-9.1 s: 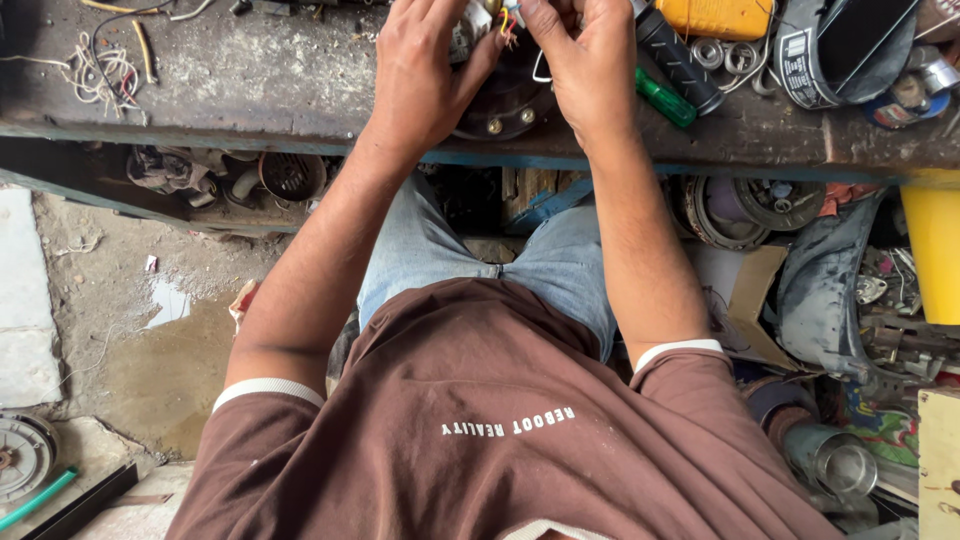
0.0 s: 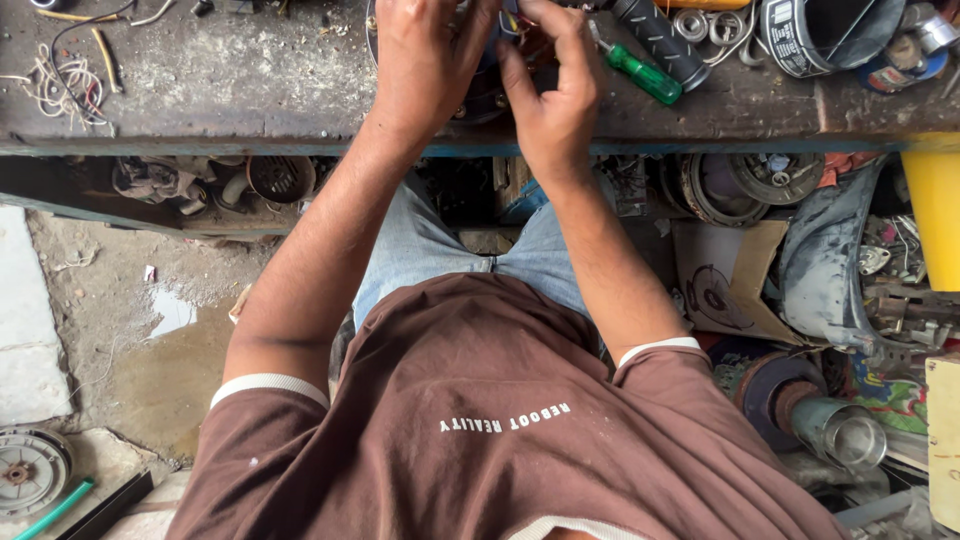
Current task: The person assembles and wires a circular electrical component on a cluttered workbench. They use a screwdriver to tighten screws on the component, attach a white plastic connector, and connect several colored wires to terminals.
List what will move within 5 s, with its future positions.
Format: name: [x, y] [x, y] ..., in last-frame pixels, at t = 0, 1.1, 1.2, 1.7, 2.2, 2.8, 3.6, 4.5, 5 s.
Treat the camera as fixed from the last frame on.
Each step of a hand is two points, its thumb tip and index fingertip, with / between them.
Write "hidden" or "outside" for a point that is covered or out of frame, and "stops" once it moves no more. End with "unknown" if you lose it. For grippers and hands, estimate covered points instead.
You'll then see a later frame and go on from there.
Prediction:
right hand: [513, 43]/[531, 15] [516, 22]/[522, 13] [512, 30]/[517, 23] [536, 38]/[546, 24] [512, 57]/[529, 34] [519, 65]/[529, 34] [537, 48]/[541, 39] [531, 42]/[537, 37] [532, 40]/[540, 38]

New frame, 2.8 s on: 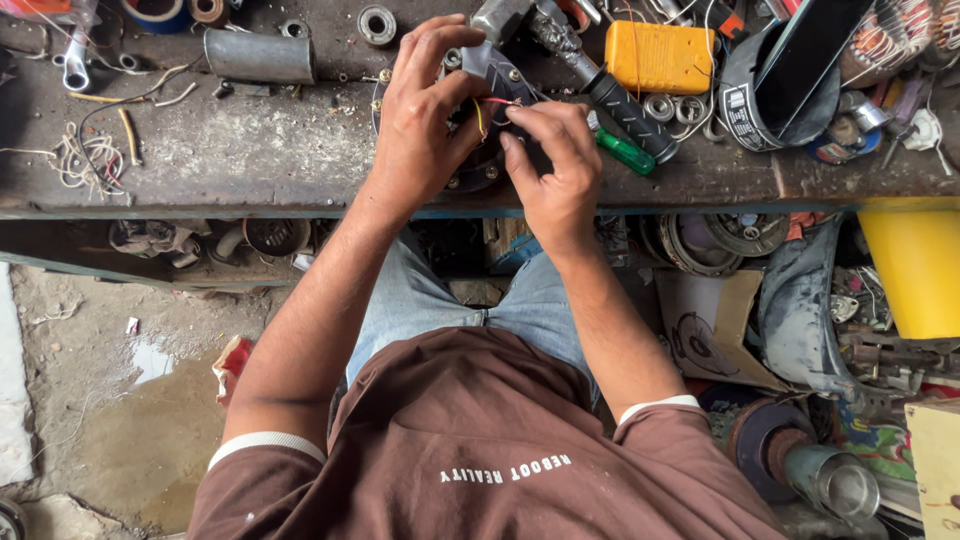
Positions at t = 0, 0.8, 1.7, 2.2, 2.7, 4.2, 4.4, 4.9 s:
left hand: [490, 110]/[478, 93] [488, 109]/[480, 92] [486, 111]/[479, 100] [497, 127]/[496, 104] [497, 136]/[498, 115] [480, 135]/[487, 110] [481, 131]/[489, 109] [485, 128]/[486, 109]
right hand: [507, 135]/[515, 111] [522, 120]/[526, 113] [517, 115]/[522, 111] [518, 113]/[525, 112] [519, 127]/[526, 111] [501, 123]/[507, 110] [504, 125]/[514, 116] [522, 116]/[523, 101]

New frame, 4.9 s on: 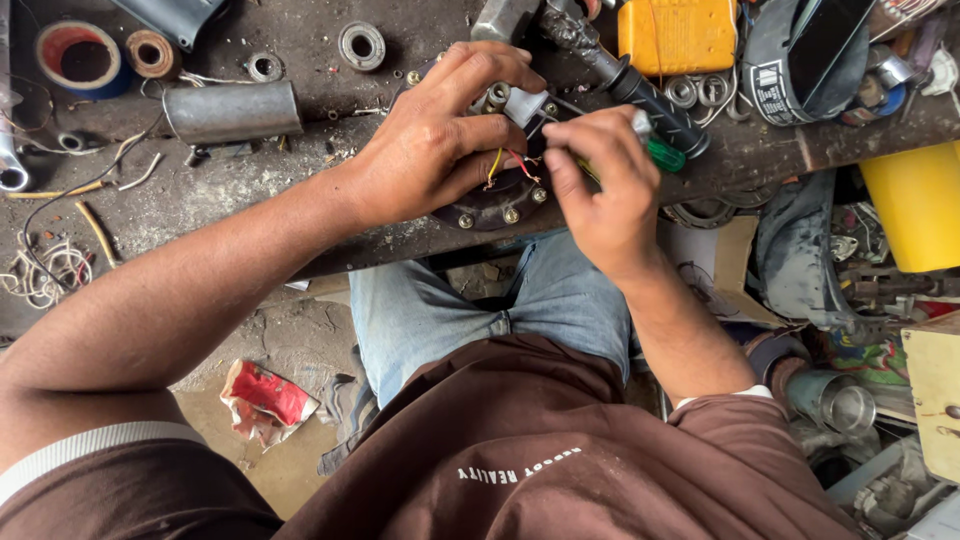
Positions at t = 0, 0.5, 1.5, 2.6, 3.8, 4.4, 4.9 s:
left hand: [508, 165]/[510, 147] [509, 169]/[504, 152] [510, 181]/[513, 165] [512, 191]/[511, 165] [511, 186]/[508, 170] [506, 183]/[509, 161] [506, 185]/[505, 158]
right hand: [548, 147]/[550, 134] [536, 161]/[546, 159] [544, 169]/[535, 162] [544, 170]/[536, 164] [550, 180]/[544, 173] [546, 180]/[549, 172] [546, 170]/[551, 170]

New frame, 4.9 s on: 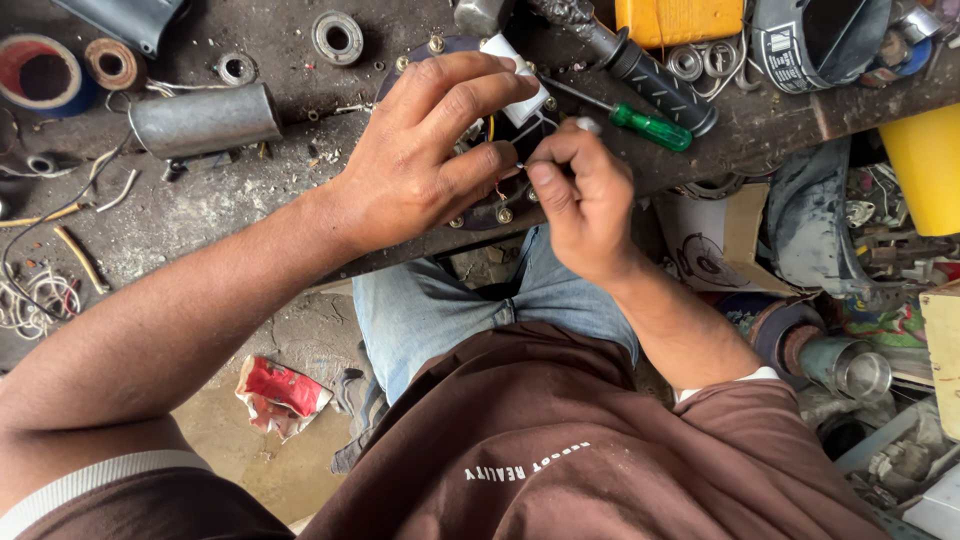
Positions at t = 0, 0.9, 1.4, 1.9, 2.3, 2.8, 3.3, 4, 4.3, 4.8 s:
round dark motor housing with white capacitor and colored wires: [475, 143] [488, 141] [484, 153] [494, 187] [477, 176] [486, 183] [486, 183] [477, 192] [475, 188] [466, 191]
left hand: [493, 183]/[489, 156] [456, 103]/[394, 14] [469, 135]/[443, 94] [482, 176]/[460, 152] [469, 161]/[437, 136] [471, 179]/[474, 133] [496, 161]/[518, 146] [503, 139]/[488, 136] [508, 141]/[501, 136] [481, 125]/[471, 119]
right hand: [534, 164]/[540, 164] [656, 90]/[622, 119] [568, 139]/[586, 142] [561, 144]/[568, 131] [568, 162]/[577, 157] [609, 144]/[619, 147] [606, 142]/[610, 143] [573, 127]/[574, 120] [550, 87]/[553, 76] [491, 165]/[489, 153]

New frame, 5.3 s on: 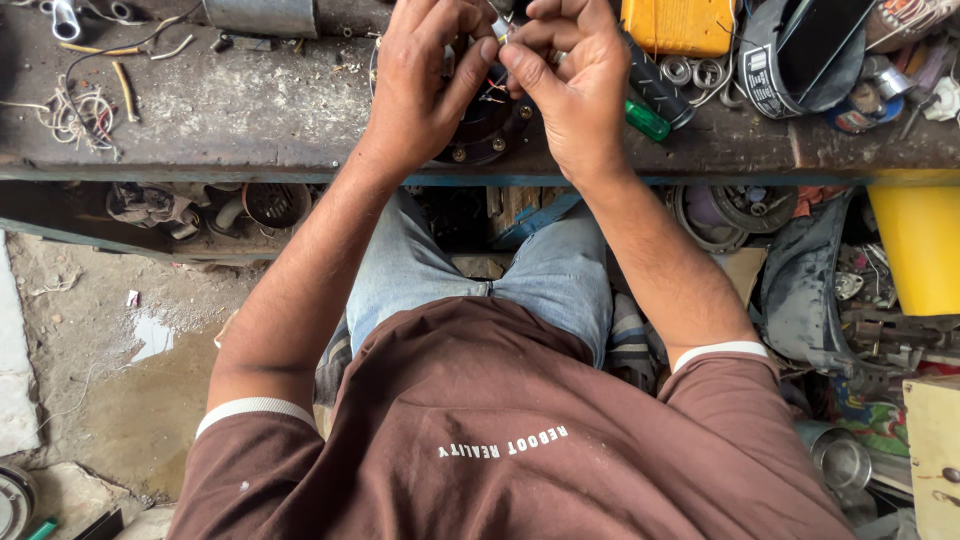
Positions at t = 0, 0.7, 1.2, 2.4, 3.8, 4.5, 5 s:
left hand: [488, 40]/[476, 33] [492, 44]/[482, 33] [494, 45]/[486, 37] [514, 78]/[504, 70] [518, 94]/[511, 75] stops
right hand: [508, 47]/[534, 9] [508, 53]/[505, 37] [512, 53]/[517, 37] [529, 70]/[520, 52] [542, 85]/[536, 68] [538, 99]/[540, 73] [535, 79]/[544, 78]

